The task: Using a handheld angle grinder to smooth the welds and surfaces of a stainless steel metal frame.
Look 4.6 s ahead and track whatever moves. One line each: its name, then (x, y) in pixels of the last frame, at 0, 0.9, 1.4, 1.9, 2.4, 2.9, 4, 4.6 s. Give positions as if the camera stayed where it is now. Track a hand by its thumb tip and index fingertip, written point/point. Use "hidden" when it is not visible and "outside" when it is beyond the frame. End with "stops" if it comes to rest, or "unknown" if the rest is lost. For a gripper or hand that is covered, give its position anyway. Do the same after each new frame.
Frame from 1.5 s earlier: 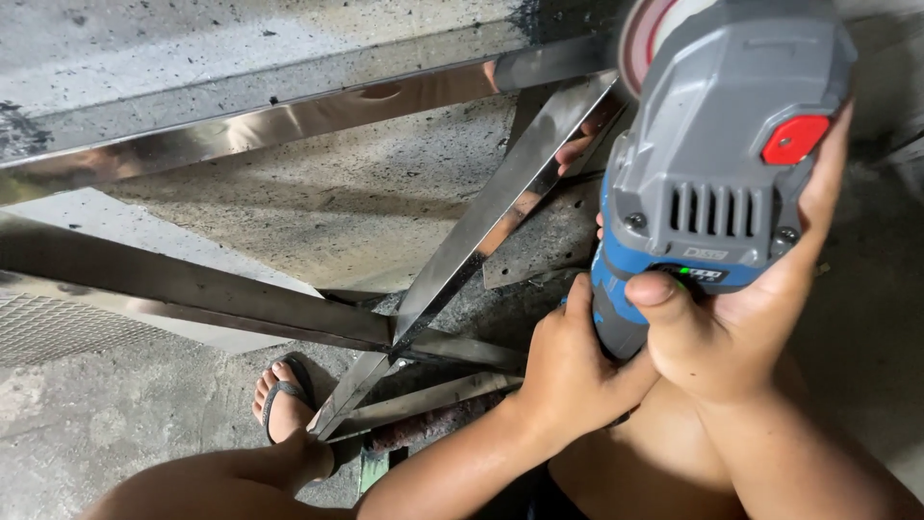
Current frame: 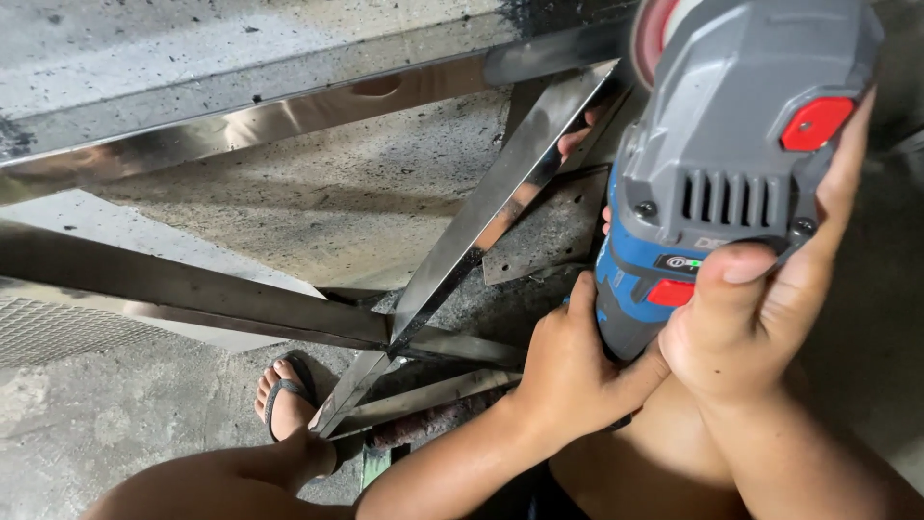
gray and blue angle grinder: (725, 173) (726, 173) (716, 175) (760, 157) (718, 163) (758, 153) (744, 161) (713, 177)
right hand: (749, 256)/(865, 97) (756, 256)/(863, 101) (767, 261)/(839, 114) (802, 232)/(906, 95) (772, 240)/(840, 101) (804, 228)/(892, 91) (787, 245)/(873, 91) (738, 268)/(839, 96)

